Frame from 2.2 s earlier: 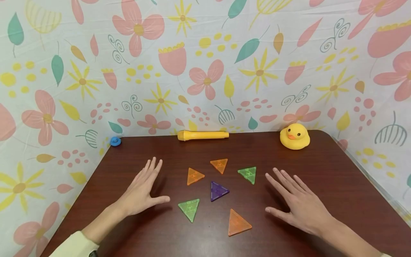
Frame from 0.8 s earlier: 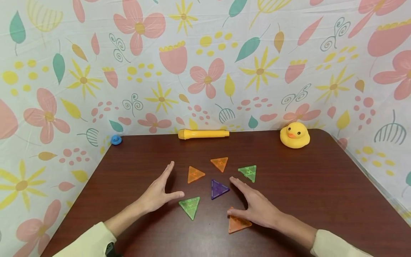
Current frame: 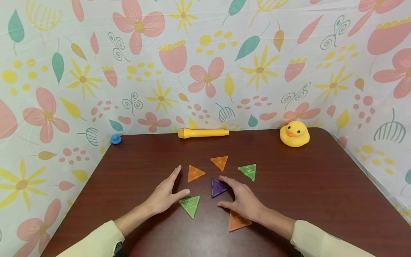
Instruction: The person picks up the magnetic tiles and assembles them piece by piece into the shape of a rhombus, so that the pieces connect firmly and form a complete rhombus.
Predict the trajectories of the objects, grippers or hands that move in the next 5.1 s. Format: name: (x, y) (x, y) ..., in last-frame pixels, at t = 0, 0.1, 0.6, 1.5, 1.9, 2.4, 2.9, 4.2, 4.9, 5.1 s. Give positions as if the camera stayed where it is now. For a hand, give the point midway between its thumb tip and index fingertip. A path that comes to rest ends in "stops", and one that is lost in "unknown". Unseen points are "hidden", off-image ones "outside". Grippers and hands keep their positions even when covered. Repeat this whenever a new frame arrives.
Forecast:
left hand: (191, 178) (191, 177) (195, 172) (199, 171) stops

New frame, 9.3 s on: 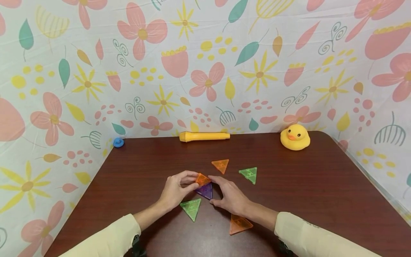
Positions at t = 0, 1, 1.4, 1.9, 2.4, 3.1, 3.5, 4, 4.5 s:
left hand: (206, 181) (196, 182) (194, 186) (195, 197) (199, 208) (201, 210) stops

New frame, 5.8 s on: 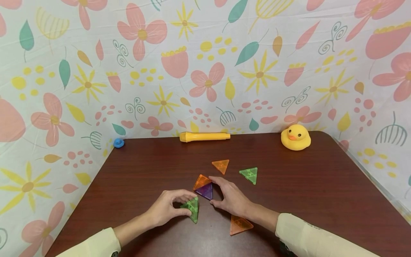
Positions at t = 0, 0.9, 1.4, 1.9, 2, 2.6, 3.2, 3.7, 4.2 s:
green triangular magnetic tile: (193, 208) (194, 208) (195, 202) (201, 196) (202, 195) (204, 193) stops
left hand: (201, 206) (198, 203) (198, 198) (203, 192) (203, 191) (208, 190) stops

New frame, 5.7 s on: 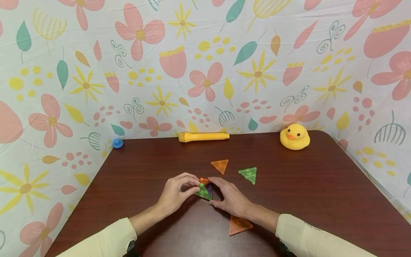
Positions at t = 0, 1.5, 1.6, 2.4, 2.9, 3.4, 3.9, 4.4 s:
purple triangular magnetic tile: hidden (210, 191) (210, 190) (209, 191) (203, 191) (197, 190) stops
orange triangular magnetic tile: (204, 181) (205, 182) (205, 182) (204, 181) (198, 182) (192, 182) stops
green triangular magnetic tile: (203, 192) (203, 191) (204, 190) (202, 191) (196, 191) (189, 191) stops
left hand: (207, 188) (207, 186) (208, 186) (208, 189) (203, 189) (197, 189) (196, 188) (202, 165)

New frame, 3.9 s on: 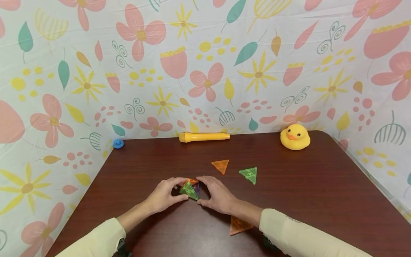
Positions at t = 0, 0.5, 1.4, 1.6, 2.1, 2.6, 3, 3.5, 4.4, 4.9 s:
orange triangular magnetic tile: (221, 166) (221, 166) (221, 166) (221, 166) (221, 166) (222, 165) (225, 167) (229, 175) (233, 187) (232, 187)
left hand: (196, 188) (203, 165) (227, 158) (230, 161) (228, 163) (227, 164) (230, 167) (234, 174) (237, 186) (236, 186)
right hand: (204, 189) (215, 179) (246, 170) (248, 169) (254, 171) (257, 170) stops

